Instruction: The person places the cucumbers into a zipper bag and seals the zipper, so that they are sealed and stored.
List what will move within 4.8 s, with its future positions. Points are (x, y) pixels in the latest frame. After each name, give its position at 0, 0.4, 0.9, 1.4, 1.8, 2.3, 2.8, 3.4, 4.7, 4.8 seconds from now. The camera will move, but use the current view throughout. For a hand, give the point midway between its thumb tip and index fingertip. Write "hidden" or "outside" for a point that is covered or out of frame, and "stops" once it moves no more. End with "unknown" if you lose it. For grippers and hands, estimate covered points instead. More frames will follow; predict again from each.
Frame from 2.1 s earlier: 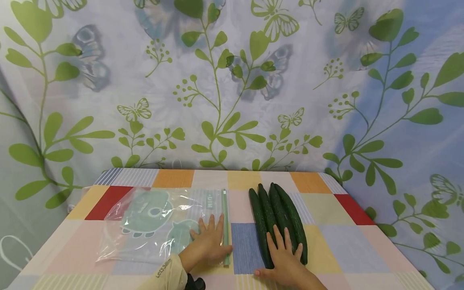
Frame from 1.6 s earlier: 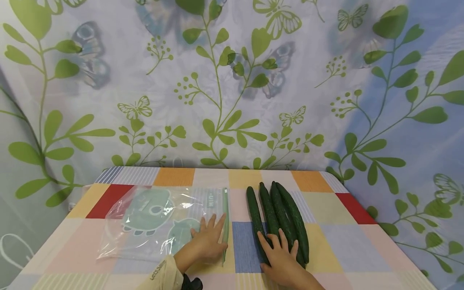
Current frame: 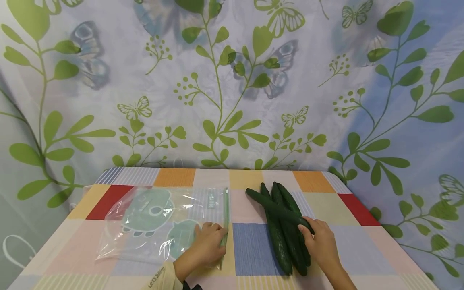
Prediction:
clear zipper bag with green cartoon print: (167, 224) (164, 224) (163, 224) (165, 224) (156, 230) (164, 227) (173, 227) (179, 223) (177, 230) (177, 229)
slender green cucumber: (277, 210) (269, 213) (267, 217) (256, 215) (246, 211) (239, 208) (225, 207) (215, 201) (212, 213) (212, 213)
left hand: (227, 241) (225, 241) (225, 242) (225, 242) (221, 240) (225, 238) (232, 242) (238, 241) (237, 253) (237, 253)
right hand: (304, 224) (304, 223) (305, 226) (292, 222) (282, 218) (276, 216) (257, 213) (247, 205) (250, 225) (250, 224)

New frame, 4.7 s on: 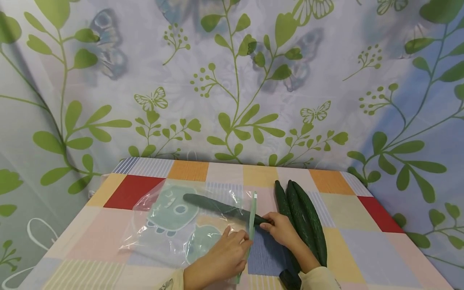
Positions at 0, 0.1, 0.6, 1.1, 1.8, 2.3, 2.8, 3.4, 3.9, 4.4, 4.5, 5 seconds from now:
clear zipper bag with green cartoon print: (191, 226) (191, 225) (186, 227) (182, 228) (176, 228) (176, 227) (177, 225) (173, 225) stops
slender green cucumber: (225, 209) (226, 209) (215, 208) (210, 207) (205, 213) (204, 207) (201, 202) (198, 206) (197, 205) (193, 196) stops
left hand: (251, 254) (251, 253) (250, 250) (248, 249) (240, 233) (242, 230) (245, 223) (238, 227) stops
right hand: (264, 224) (264, 224) (258, 219) (254, 211) (249, 223) (249, 216) (247, 209) (242, 214) (238, 218) (236, 211) (235, 209) (239, 205)

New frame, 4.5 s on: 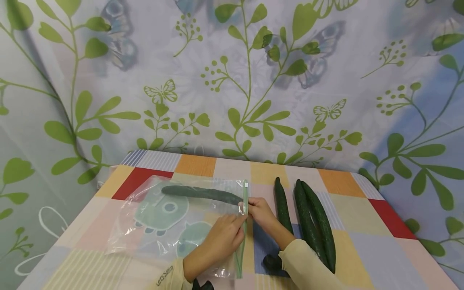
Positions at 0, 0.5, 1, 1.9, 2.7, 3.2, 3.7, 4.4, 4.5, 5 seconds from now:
clear zipper bag with green cartoon print: (181, 222) (181, 222) (177, 221) (176, 221) (174, 220) (173, 222) (171, 222) (169, 224) stops
slender green cucumber: (204, 193) (204, 195) (202, 194) (201, 193) (193, 192) stops
left hand: (247, 224) (246, 227) (244, 230) (242, 231) (242, 228) (240, 231) (239, 230) (233, 243) (231, 246) (229, 252)
right hand: (244, 207) (248, 204) (248, 197) (245, 196) (239, 196) (241, 197) (240, 198) (250, 202) (254, 204) (283, 213)

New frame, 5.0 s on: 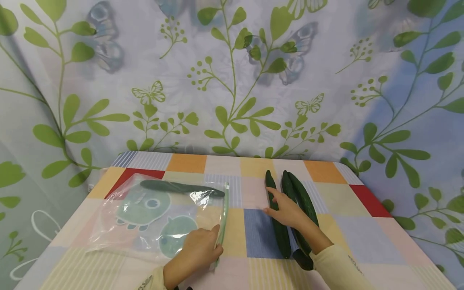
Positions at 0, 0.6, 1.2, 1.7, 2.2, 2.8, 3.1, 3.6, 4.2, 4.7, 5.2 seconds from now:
long pointed green cucumber: (279, 222) (277, 214) (282, 208) (284, 201) (287, 217) (268, 221) (252, 216) (227, 208) (202, 197) (191, 195) (190, 197)
left hand: (221, 238) (219, 241) (221, 231) (221, 227) (222, 226) (223, 222) (224, 223) (225, 225) (226, 224) (224, 222) (226, 226)
right hand: (269, 199) (286, 238) (298, 232) (314, 226) (326, 240) (306, 236) (288, 227) (261, 214) (239, 207) (226, 203) (226, 208)

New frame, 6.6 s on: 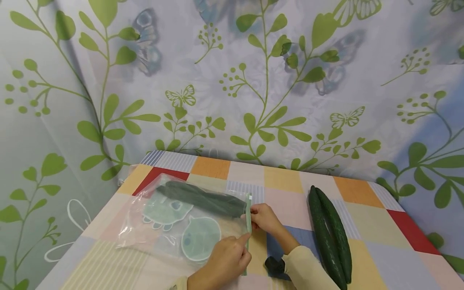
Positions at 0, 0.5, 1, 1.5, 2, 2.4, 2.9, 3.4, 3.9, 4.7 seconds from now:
thick green cucumber: (321, 235) (321, 235) (321, 235) (321, 235) (321, 235) (321, 235) (326, 234) (320, 234) (335, 233) (329, 242)
right hand: (247, 220) (248, 220) (256, 222) (270, 229) (291, 250) (324, 256) (336, 266) (330, 263) (355, 255) (370, 262)

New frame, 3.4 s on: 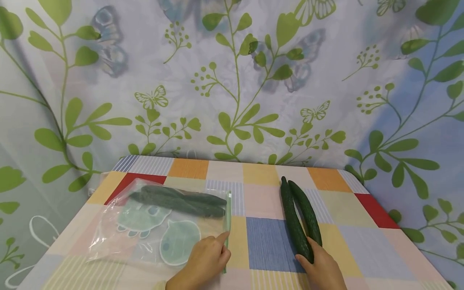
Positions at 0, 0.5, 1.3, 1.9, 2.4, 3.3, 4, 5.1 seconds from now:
thick green cucumber: (294, 222) (306, 219) (300, 228) (288, 242) (268, 237) (215, 219) (203, 217) (199, 218)
left hand: (230, 243) (230, 243) (230, 239) (230, 239) (231, 239) (230, 233) (230, 234) (230, 237)
right hand: (305, 248) (327, 238) (338, 242) (333, 251) (312, 245) (251, 221) (234, 221) (242, 221)

